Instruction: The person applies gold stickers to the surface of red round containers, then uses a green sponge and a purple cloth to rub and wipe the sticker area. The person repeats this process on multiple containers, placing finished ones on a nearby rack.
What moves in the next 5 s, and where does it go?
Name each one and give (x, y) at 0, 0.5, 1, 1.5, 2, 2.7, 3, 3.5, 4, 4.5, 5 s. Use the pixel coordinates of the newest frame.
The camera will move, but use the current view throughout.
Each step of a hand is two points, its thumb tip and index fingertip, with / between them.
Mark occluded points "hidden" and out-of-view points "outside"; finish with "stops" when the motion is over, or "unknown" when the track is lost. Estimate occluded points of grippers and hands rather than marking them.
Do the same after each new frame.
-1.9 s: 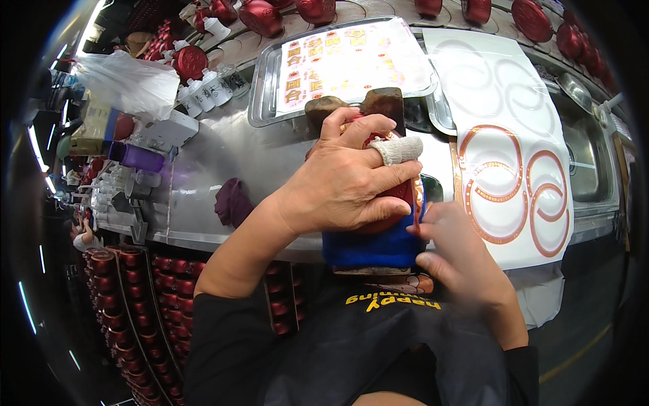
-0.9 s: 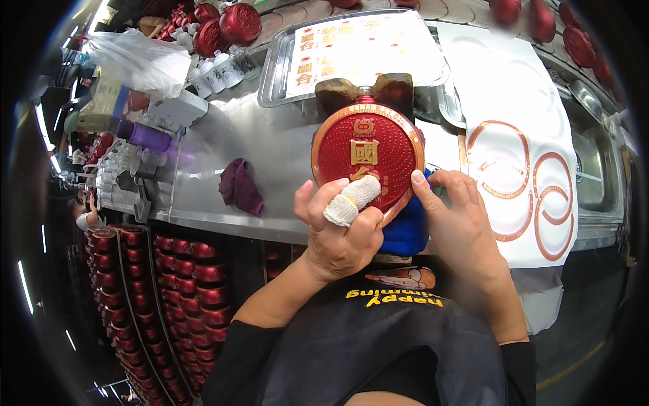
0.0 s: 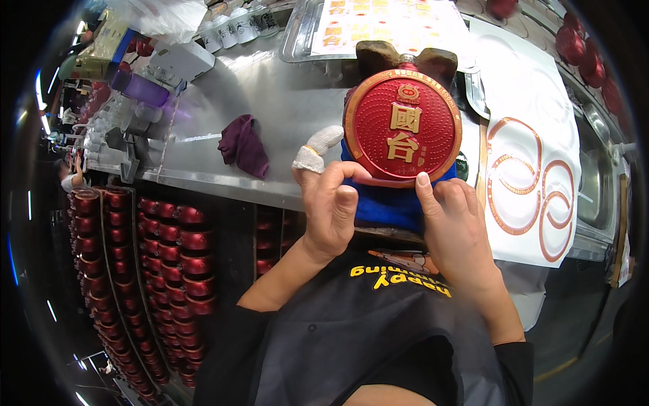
gold ring sticker: (457, 130) (459, 127) (461, 121) (460, 118) (461, 118) (463, 116) (463, 115) (462, 114) (455, 116) (457, 132) (457, 132)
green scraper sponge: (461, 165) hidden hidden hidden hidden hidden hidden hidden hidden (456, 192) (466, 128)
left hand: (369, 184)/(363, 176) (378, 171)/(363, 169) (379, 166)/(365, 167) (380, 166)/(366, 165) (381, 165)/(366, 163) (386, 169)/(352, 135) (389, 163)/(352, 133) (389, 166)/(349, 130) (404, 221)/(381, 148) (418, 244)/(424, 194) (426, 217)/(441, 157)
right hand: (435, 216)/(416, 174) (436, 222)/(416, 176) (440, 221)/(417, 175) (440, 219)/(417, 173) (441, 220)/(420, 173) (442, 221)/(420, 173) (444, 220)/(422, 171) (445, 220)/(423, 172) (443, 222)/(423, 174) (452, 200)/(458, 181) (468, 119)/(468, 96)

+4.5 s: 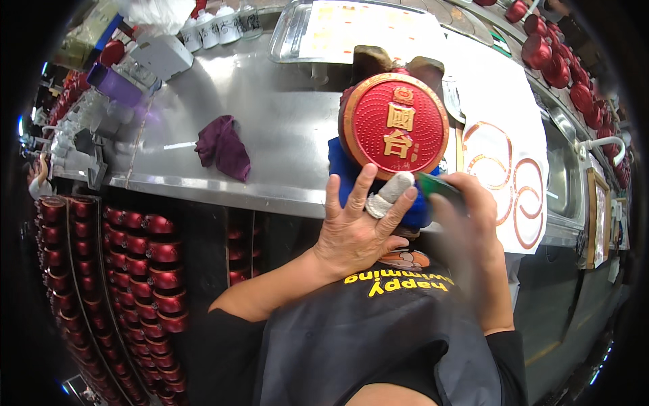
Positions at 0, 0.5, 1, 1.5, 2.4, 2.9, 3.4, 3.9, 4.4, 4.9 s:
green scraper sponge: (438, 189) (451, 126) (443, 74) (447, 117) (351, 98) (377, 85) (398, 74) (464, 150) (449, 159) (454, 159)
left hand: (404, 241)/(410, 192) (418, 211)/(428, 156) (385, 131)/(353, 69) (380, 195)/(325, 114) (389, 197)/(332, 112) (389, 186)/(337, 108) (387, 189)/(339, 110) (384, 187)/(334, 109) (395, 238)/(380, 178) (416, 222)/(425, 163)
right hand: (439, 195)/(444, 176) (450, 121)/(451, 101) (433, 72)/(436, 59) (439, 107)/(443, 88) (364, 79)/(364, 66) (370, 180)/(376, 177) (384, 56)/(401, 54) (454, 149)/(460, 138) (445, 155)/(447, 153) (453, 156)/(451, 151)

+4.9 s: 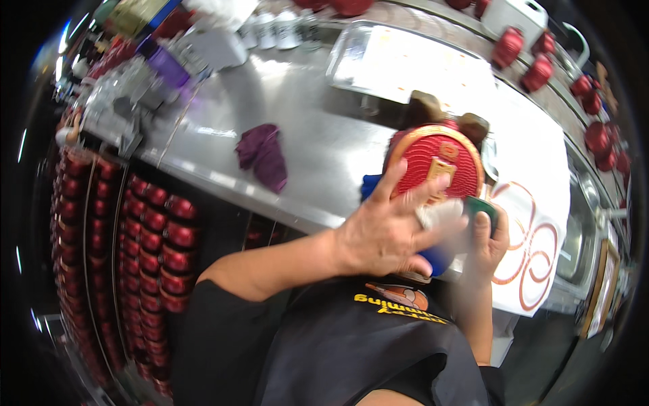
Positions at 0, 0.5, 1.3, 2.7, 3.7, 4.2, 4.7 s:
green scraper sponge: (480, 215) (475, 214) (466, 216) (469, 213) (474, 227) (500, 241) (478, 223)
purple cloth: (263, 155) (288, 151) (448, 144) (430, 178) (462, 137) (458, 180) (405, 205)
left hand: (430, 271)/(452, 217) (298, 158)/(293, 138) (444, 173)/(451, 158) (432, 230)/(430, 226) (454, 150)/(464, 140) (449, 237)/(462, 230) (384, 239)/(401, 238)
right hand: (479, 214)/(478, 207) (475, 211)/(474, 207) (466, 211)/(470, 206) (470, 209)/(470, 204) (472, 225)/(473, 222) (506, 238)/(501, 233) (477, 222)/(479, 218)

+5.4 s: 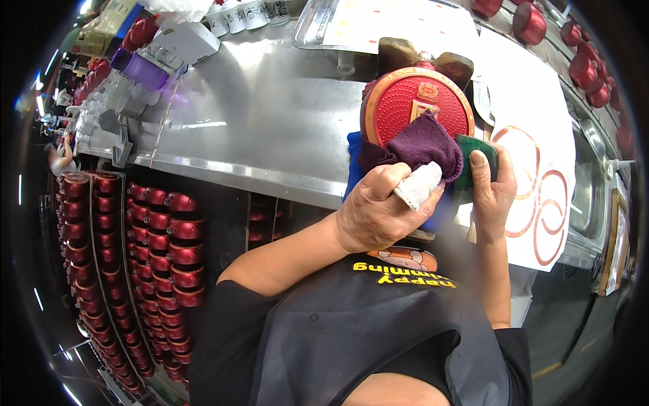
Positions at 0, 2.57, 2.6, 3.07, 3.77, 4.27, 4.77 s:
red round bottle: (418, 114) (199, 311) (199, 318) (197, 306) hidden hidden hidden
red round bottle: hidden hidden hidden hidden (523, 72) (425, 121) (421, 131)
purple cloth: (420, 148) (330, 117) stops
left hand: (416, 204)/(434, 187) (177, 325)/(175, 324) (179, 329)/(177, 329) (182, 310)/(185, 316) (221, 185)/(205, 161) (403, 85)/(401, 76) (399, 103)/(396, 89)
right hand: (473, 152)/(474, 147) outside outside outside (561, 36)/(555, 29) (496, 92)/(493, 84) (469, 58)/(462, 51)

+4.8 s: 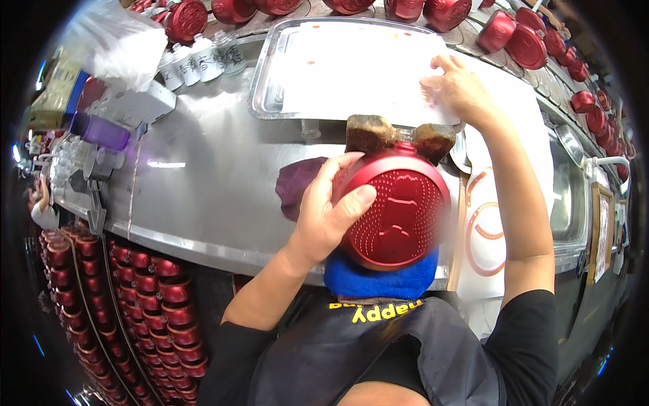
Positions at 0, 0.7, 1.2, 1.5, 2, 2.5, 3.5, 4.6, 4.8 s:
gold character sticker: hidden hidden (512, 145) (410, 226) (398, 214) stops
left hand: (370, 190)/(365, 159) (373, 199)/(360, 155) (368, 184)/(353, 146) (369, 217)/(334, 160) (392, 235)/(340, 169) (393, 235)/(341, 170) (394, 203)/(353, 148) (399, 196)/(362, 144) (400, 181)/(366, 146)
right hand: (439, 93)/(432, 85) (503, 106)/(508, 108) (531, 147)/(536, 148) (416, 194)/(429, 186) (404, 182)/(419, 177) (403, 184)/(420, 176) (410, 233)/(406, 195) (446, 184)/(444, 170) (449, 184)/(449, 171)

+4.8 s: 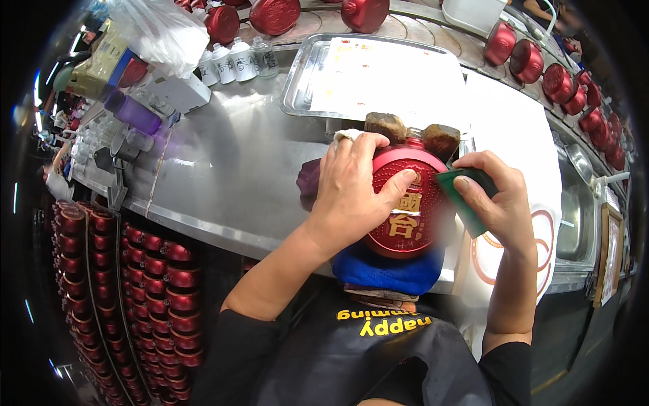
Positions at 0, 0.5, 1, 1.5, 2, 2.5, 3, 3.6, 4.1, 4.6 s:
left hand: (412, 177)/(383, 144) (413, 170)/(383, 145) (417, 170)/(383, 144) (399, 163)/(382, 145) (399, 171)/(390, 147) (412, 167)/(412, 162) (418, 171)/(412, 159) (407, 163)/(387, 145) (407, 167)/(386, 140) (411, 171)/(389, 141)
right hand: (456, 180)/(457, 169) (458, 188)/(459, 179) (460, 188)/(462, 179) (455, 183)/(459, 174) (445, 177)/(447, 166) (444, 177)/(444, 167) (451, 175)/(453, 167) (455, 205)/(427, 171) (451, 205)/(423, 172) (471, 193)/(450, 155)

